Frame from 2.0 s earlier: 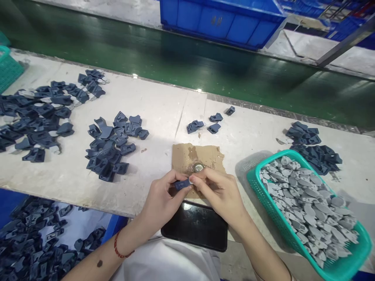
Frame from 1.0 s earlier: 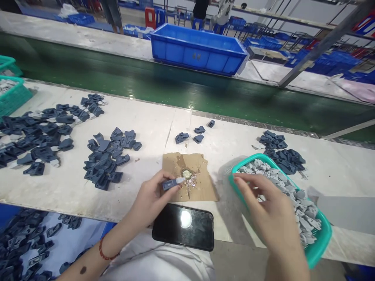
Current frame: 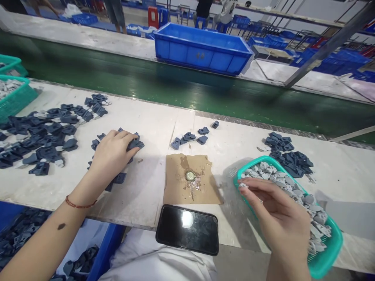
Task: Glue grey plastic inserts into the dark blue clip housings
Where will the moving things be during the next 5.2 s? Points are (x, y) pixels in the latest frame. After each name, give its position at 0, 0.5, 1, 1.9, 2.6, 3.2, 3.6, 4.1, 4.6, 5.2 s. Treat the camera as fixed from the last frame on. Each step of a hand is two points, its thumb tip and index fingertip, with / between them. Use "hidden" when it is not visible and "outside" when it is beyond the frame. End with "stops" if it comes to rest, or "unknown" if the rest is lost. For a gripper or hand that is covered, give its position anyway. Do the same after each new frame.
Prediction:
dark blue clip housing: (134, 144) (150, 160) (174, 181) (178, 183) (180, 187) (180, 188) (180, 190) (180, 191) (179, 187) (173, 145)
grey plastic insert: (243, 186) (210, 181) (203, 174) (194, 175) (196, 181) (190, 185) (187, 186) (190, 188) (190, 185) (179, 139)
left hand: (138, 146)/(139, 140) (159, 161)/(155, 157) (179, 184)/(173, 177) (180, 186)/(172, 181) (183, 190)/(178, 189) (183, 191)/(181, 190) (182, 192)/(181, 193) (186, 193)/(185, 188) (184, 190)/(182, 182) (173, 154)/(176, 139)
right hand: (243, 189)/(243, 186) (209, 182)/(206, 177) (203, 172)/(201, 169) (197, 177)/(192, 175) (195, 179)/(198, 184) (189, 181)/(192, 190) (188, 182)/(190, 191) (189, 187)/(191, 193) (199, 185)/(196, 186) (245, 182)/(245, 184)

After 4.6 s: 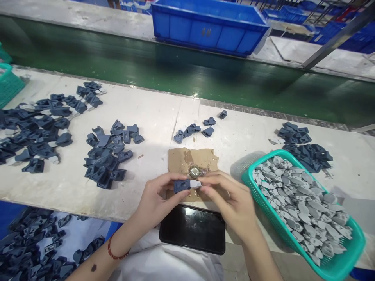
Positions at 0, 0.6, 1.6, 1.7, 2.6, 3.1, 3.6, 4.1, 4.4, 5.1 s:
dark blue clip housing: (182, 185) (175, 138) (166, 141) stops
grey plastic insert: (195, 184) (182, 131) (174, 136) stops
dark blue clip housing: (138, 139) (138, 139) (146, 143) (155, 157) (180, 180) (182, 181) (182, 183) (178, 180) (179, 185) (179, 181)
grey plastic insert: hidden hidden (238, 181) (224, 176) (211, 173) (193, 166) (191, 166) (201, 170) (198, 172) (197, 174)
left hand: (188, 189)/(186, 180) (176, 149)/(179, 132) (150, 147)/(152, 142) (162, 161)/(160, 155) (186, 187)/(187, 174) (188, 186)/(190, 175) (189, 190)/(188, 177) (186, 186)/(179, 182) (187, 185)/(176, 181) (185, 184)/(186, 177)
right hand: (205, 184)/(202, 185) (255, 178)/(254, 180) (244, 179)/(236, 171) (229, 175)/(221, 168) (209, 164)/(211, 171) (196, 166)/(202, 177) (192, 168)/(198, 179) (199, 160)/(201, 170) (198, 167)/(197, 169) (196, 170)/(198, 173)

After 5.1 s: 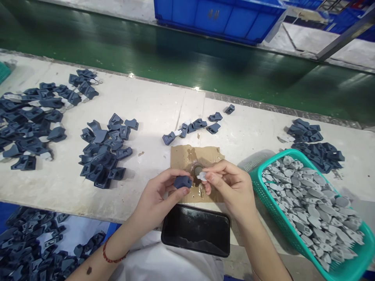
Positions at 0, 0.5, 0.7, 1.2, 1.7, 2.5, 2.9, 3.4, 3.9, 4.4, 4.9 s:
dark blue clip housing: (183, 183) (182, 183) (183, 183) (184, 185) (181, 187) (180, 196) (163, 156) (169, 124) stops
grey plastic insert: (203, 176) (195, 179) (193, 178) (191, 182) (192, 186) (193, 192) (167, 144) (162, 132) stops
dark blue clip housing: (125, 133) (125, 133) (125, 133) (125, 133) (125, 133) (125, 133) (125, 133) (125, 133) (127, 135) (176, 174) (184, 178)
grey plastic insert: hidden hidden hidden hidden hidden hidden hidden hidden (265, 182) (218, 169) (216, 167)
left hand: (190, 186)/(190, 178) (181, 176)/(188, 184) (182, 176)/(187, 185) (182, 178)/(183, 194) (189, 186)/(187, 195) (193, 196)/(194, 197) (168, 161)/(166, 140) (151, 148)/(153, 135) (128, 138)/(131, 133) (183, 178)/(181, 168) (190, 180)/(183, 176)
right hand: (202, 172)/(204, 175) (197, 178)/(195, 176) (195, 179)/(193, 176) (191, 182)/(189, 184) (191, 187)/(193, 187) (192, 190)/(194, 197) (268, 180)/(261, 176) (263, 177)/(258, 179) (270, 178)/(263, 169) (220, 168)/(214, 162) (212, 171)/(213, 164)

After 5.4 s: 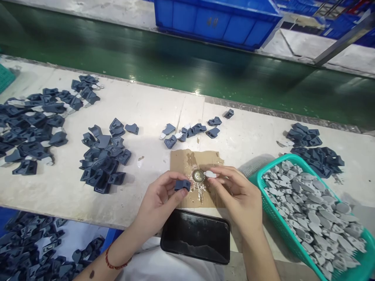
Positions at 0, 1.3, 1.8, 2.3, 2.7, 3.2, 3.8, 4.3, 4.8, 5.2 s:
dark blue clip housing: (182, 185) (187, 192) (188, 193) (186, 193) (185, 193) (185, 193) (174, 203) (169, 204) (170, 206) (166, 172)
grey plastic insert: (210, 174) (206, 184) (201, 187) (198, 187) (195, 187) (195, 188) (181, 204) (173, 206) (174, 207) (175, 166)
left hand: (189, 187)/(188, 183) (194, 193)/(197, 197) (196, 196)/(199, 195) (194, 194)/(197, 194) (193, 192)/(195, 194) (192, 194)/(196, 196) (193, 201)/(182, 205) (180, 199)/(174, 211) (185, 199)/(176, 210) (183, 165)/(174, 159)
right hand: (211, 178)/(208, 172) (207, 186)/(208, 182) (204, 188)/(203, 186) (201, 189)/(198, 189) (197, 188)/(195, 190) (198, 191)/(194, 191) (204, 199)/(194, 193) (271, 179)/(268, 171) (272, 181)/(261, 175) (270, 179)/(262, 172)

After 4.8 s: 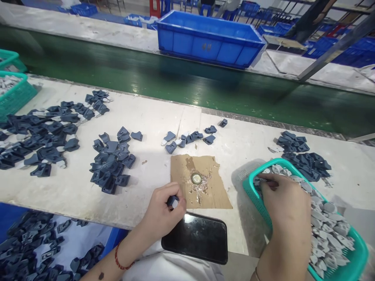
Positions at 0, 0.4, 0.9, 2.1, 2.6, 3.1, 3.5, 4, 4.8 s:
dark blue clip housing: (172, 202) (168, 171) (163, 143) stops
grey plastic insert: (175, 204) (176, 167) hidden hidden hidden hidden hidden hidden hidden
dark blue clip housing: (137, 136) (137, 136) hidden (179, 181) (180, 186) (183, 189) (185, 190) (185, 191) (182, 193)
grey plastic insert: hidden hidden hidden (204, 178) (202, 177) (204, 177) (198, 185) (195, 185) (190, 188)
left hand: (184, 197)/(177, 207) (183, 166)/(175, 161) (150, 142)/(154, 132) (184, 186)/(182, 177) (189, 190)/(185, 183) (189, 191)/(191, 187) (192, 193)/(194, 191) (193, 193)/(195, 190) (190, 194)/(192, 196)
right hand: (265, 182)/(256, 178) (263, 181)/(257, 176) (260, 180)/(256, 180) (205, 178)/(202, 178) (204, 178)/(201, 178) (206, 176)/(204, 175) (200, 184)/(199, 182) (197, 186)/(195, 185) (193, 186)/(190, 191)

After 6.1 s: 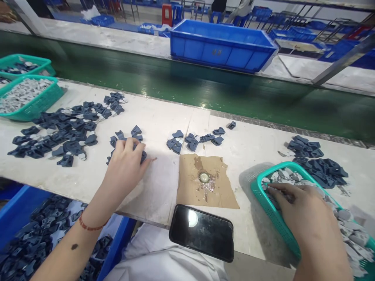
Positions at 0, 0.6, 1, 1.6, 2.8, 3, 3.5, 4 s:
dark blue clip housing: (142, 157) (149, 156) (190, 185) (190, 184) (192, 187) stops
grey plastic insert: hidden (239, 181) (217, 179) (210, 176) (211, 181) (206, 184) (203, 185) (201, 186)
left hand: (149, 155)/(145, 149) (153, 160)/(154, 154) (195, 190)/(194, 183) (195, 191)/(196, 185) (197, 193)/(198, 187) (197, 193)/(199, 188) (197, 192)/(199, 188) (197, 193)/(199, 191)
right hand: (271, 186)/(268, 188) (235, 182)/(236, 175) (214, 180)/(211, 177) (211, 178)/(205, 176) (212, 180)/(206, 178) (207, 183)/(202, 181) (204, 185)/(198, 183) (203, 187)/(195, 184)

